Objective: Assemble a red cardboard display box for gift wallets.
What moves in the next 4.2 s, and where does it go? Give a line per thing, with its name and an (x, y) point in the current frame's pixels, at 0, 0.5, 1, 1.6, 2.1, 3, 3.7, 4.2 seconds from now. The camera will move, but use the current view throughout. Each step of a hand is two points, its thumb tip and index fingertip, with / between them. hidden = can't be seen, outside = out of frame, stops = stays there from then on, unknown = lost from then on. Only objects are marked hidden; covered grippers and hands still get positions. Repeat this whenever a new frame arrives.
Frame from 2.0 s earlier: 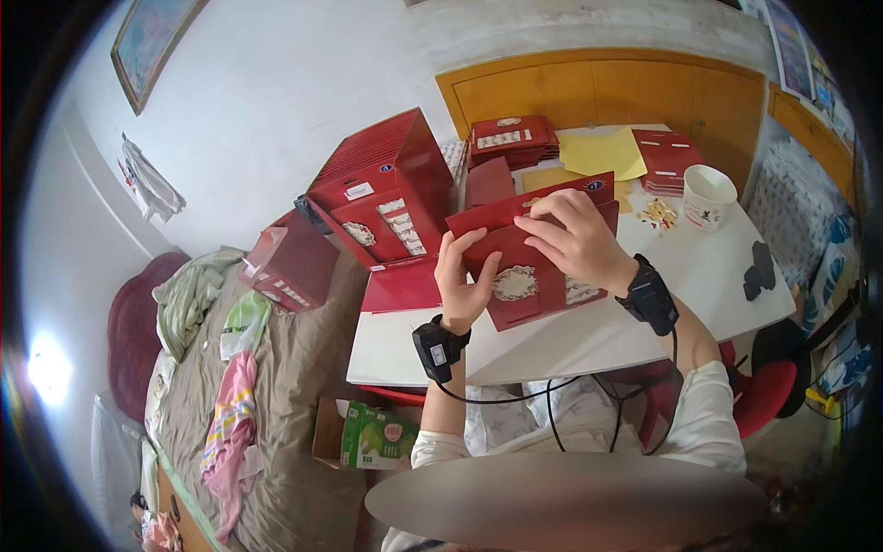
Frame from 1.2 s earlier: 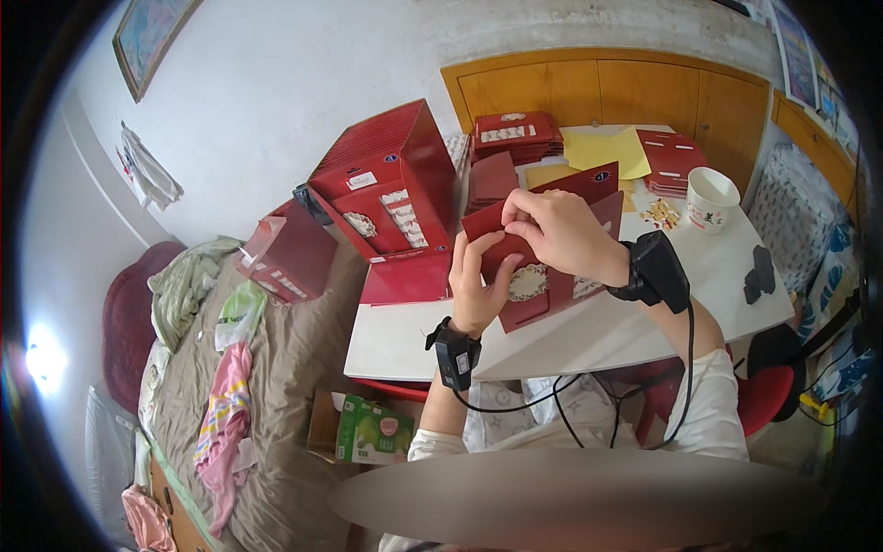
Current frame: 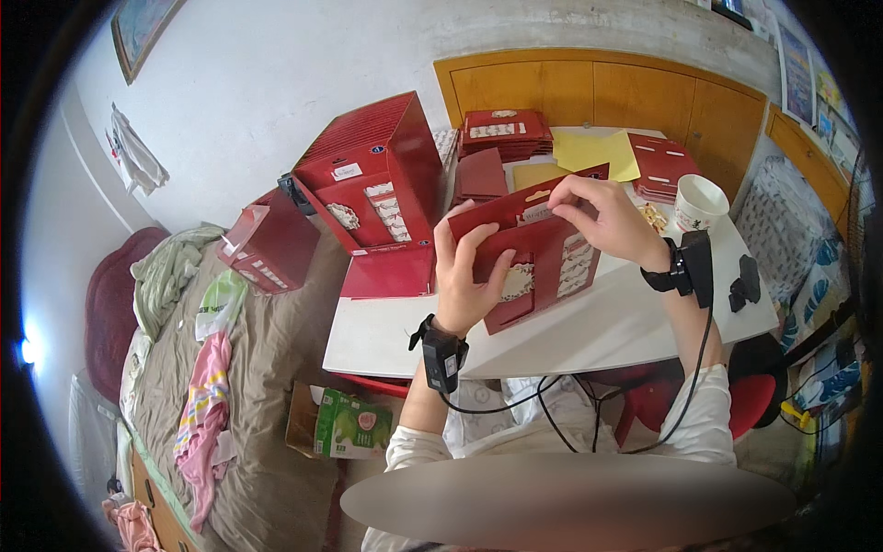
left hand: (504, 248)/(492, 225) (511, 253)/(505, 231) (508, 254)/(504, 234) (495, 255)/(491, 243) (469, 257)/(445, 244) (462, 255)/(460, 249) (470, 249)/(469, 244) (477, 250)/(475, 249)
right hand: (560, 211)/(561, 202) (554, 211)/(556, 206) (568, 230)/(566, 210) (580, 224)/(581, 215) (602, 219)/(611, 208) (591, 231)/(597, 222) (587, 225)/(595, 224) (587, 221)/(597, 221)

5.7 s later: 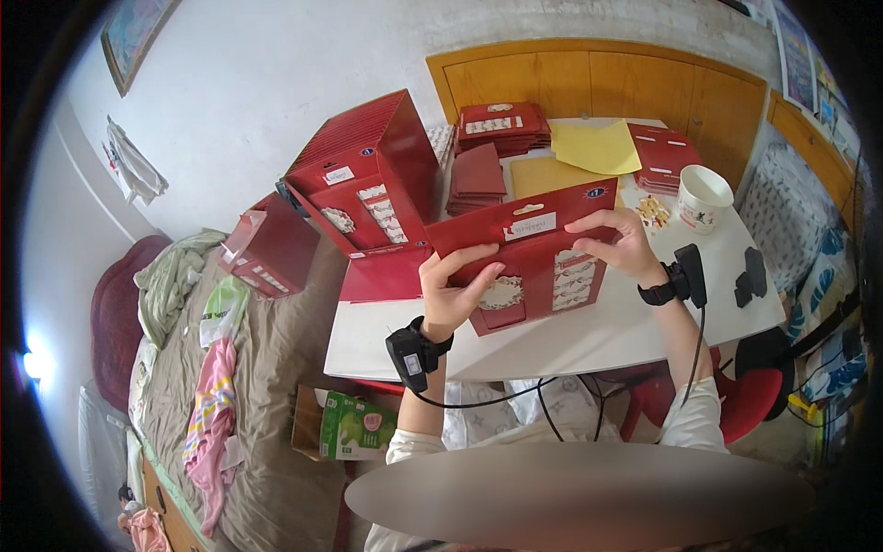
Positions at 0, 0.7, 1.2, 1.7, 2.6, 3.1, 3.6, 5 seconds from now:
red gift wallet pack: (531, 261) (534, 268) (494, 264) (395, 55) (298, 73) (305, 99) (326, 107) (333, 118)
left hand: (494, 262)/(488, 250) (487, 264)/(486, 254) (458, 261)/(425, 251) (431, 203)/(383, 204) (429, 204)/(399, 211) (422, 207)/(398, 213) (422, 209)/(399, 219) (425, 212)/(403, 221)
right hand: (577, 246)/(571, 231) (594, 235)/(591, 228) (518, 231)/(504, 202) outside (288, 19)/(316, 15) (291, 49)/(319, 41) (312, 59)/(316, 44) (319, 68)/(322, 50)

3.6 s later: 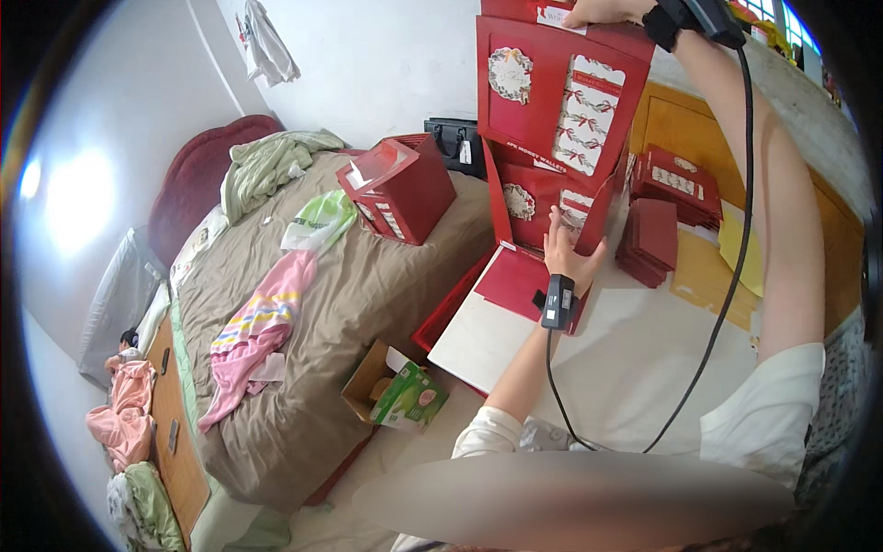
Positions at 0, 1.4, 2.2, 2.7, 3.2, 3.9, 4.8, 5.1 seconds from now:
red gift wallet pack: (556, 86) (553, 99) (557, 131) (556, 130) (549, 146) (546, 171) (544, 186) (542, 196)
left hand: (600, 240)/(574, 238) (602, 244)/(577, 242) (603, 239)/(577, 238) (572, 225)/(539, 206) (563, 234)/(554, 213) (569, 253)/(556, 237) (559, 255)/(556, 255) (562, 255)/(553, 248)
right hand: (564, 27)/(568, 12) (561, 39)/(566, 21) (567, 79)/(568, 64) (569, 79)/(574, 65) (562, 95)/(557, 80) (550, 132)/(547, 109) (551, 157)/(553, 135) (548, 156)/(541, 135)

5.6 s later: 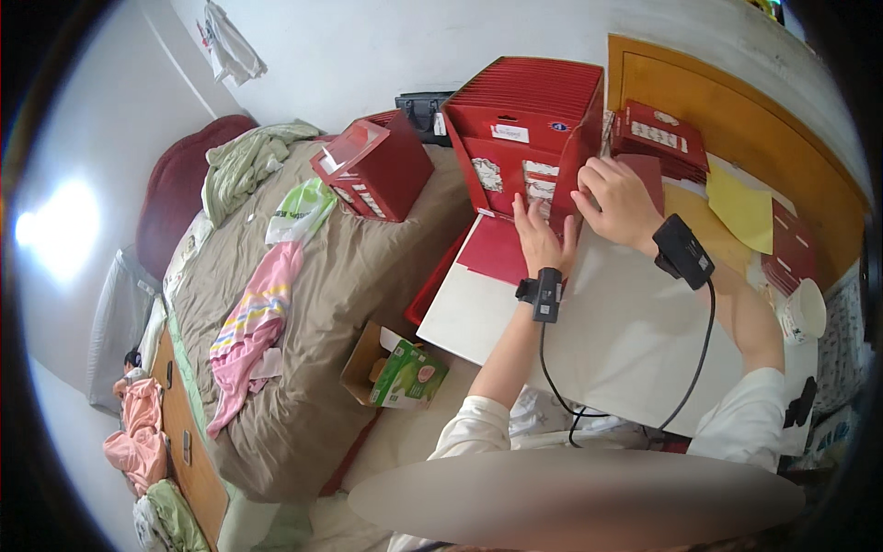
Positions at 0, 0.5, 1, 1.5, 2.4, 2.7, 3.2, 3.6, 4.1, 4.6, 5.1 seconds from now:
red gift wallet pack: (513, 166) (513, 166) (513, 166) (505, 169) (506, 175) (517, 141) (523, 145) (531, 133) (547, 113) stops
red display box filled with wallet packs: (526, 142) (526, 142) (526, 142) (525, 135) (526, 133) (537, 112) (540, 118) (544, 110) (555, 100) stops
left hand: (568, 219)/(536, 199) (567, 231)/(529, 205) (538, 215)/(505, 205) (471, 193)/(445, 186) (442, 174)/(460, 167) (460, 150)/(479, 146) (511, 168)/(486, 174) (569, 177)/(522, 166) (573, 162)/(534, 148) (444, 310)/(432, 291) (484, 352)/(477, 340)
right hand: (579, 195)/(586, 185) (573, 262)/(577, 224) (585, 265)/(595, 230) (538, 225)/(583, 195) (538, 228)/(591, 185) (549, 195)/(600, 158) (548, 208)/(590, 192) (562, 218)/(585, 189) (572, 241)/(572, 206) (586, 309)/(565, 293) (594, 347)/(575, 329)

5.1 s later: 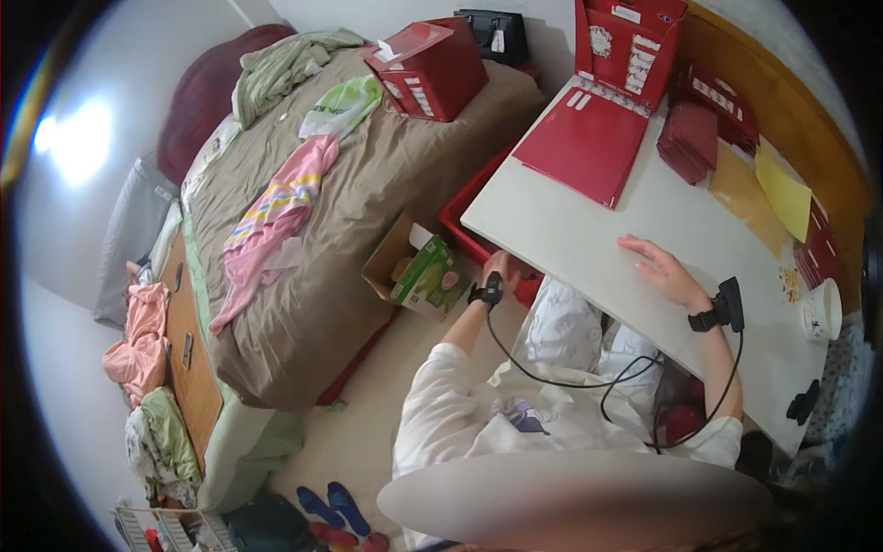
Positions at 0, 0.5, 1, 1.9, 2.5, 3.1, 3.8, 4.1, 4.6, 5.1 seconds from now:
empty red cardboard display box: hidden hidden (472, 162) (512, 57) (592, 5) outside (726, 91) (806, 132) (810, 161) (788, 170)
left hand: (515, 267)/(509, 254) (526, 256)/(520, 246) (454, 212)/(448, 208) (437, 151)/(430, 139) (480, 64)/(450, 65) (426, 147)/(376, 122) (526, 72)/(532, 61) (626, 17)/(621, 12) (754, 22)/(739, 6) (731, 118)/(727, 102)
right hand: (640, 268)/(624, 246) (640, 263)/(624, 246) (640, 263)/(624, 246) (697, 281)/(690, 273) (767, 450)/(780, 459) (770, 464)/(770, 456) (808, 231)/(838, 208) unknown

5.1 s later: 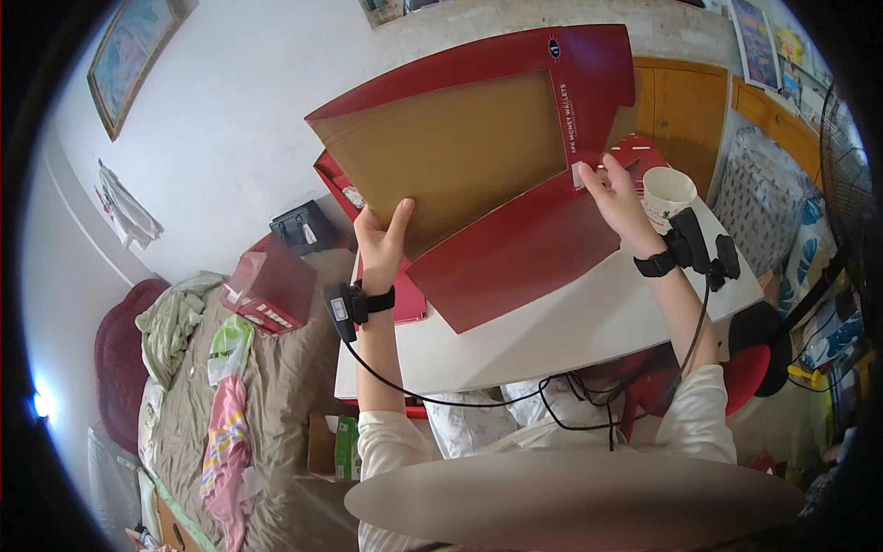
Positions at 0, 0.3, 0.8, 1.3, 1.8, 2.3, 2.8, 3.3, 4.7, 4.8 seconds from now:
empty red cardboard display box: (486, 177) (491, 194) (518, 256) (519, 263) (510, 240) (502, 209) (521, 190) (534, 214) (552, 219) (551, 220)
left hand: (408, 201)/(406, 189) (408, 202)/(408, 197) (421, 246)/(418, 240) (417, 240)/(413, 238) (411, 231)/(409, 226) (402, 232)/(398, 225) (450, 295)/(445, 263) (501, 324)/(429, 199) (540, 262)/(506, 166) (537, 258)/(506, 176)
right hand: (582, 168)/(587, 174) (605, 186)/(601, 184) (637, 246)/(640, 252) (630, 255)/(639, 265) (622, 230)/(629, 240) (619, 179)/(624, 169) (594, 172)/(597, 143) (605, 224)/(599, 199) (605, 188)/(621, 196) (598, 192)/(615, 199)

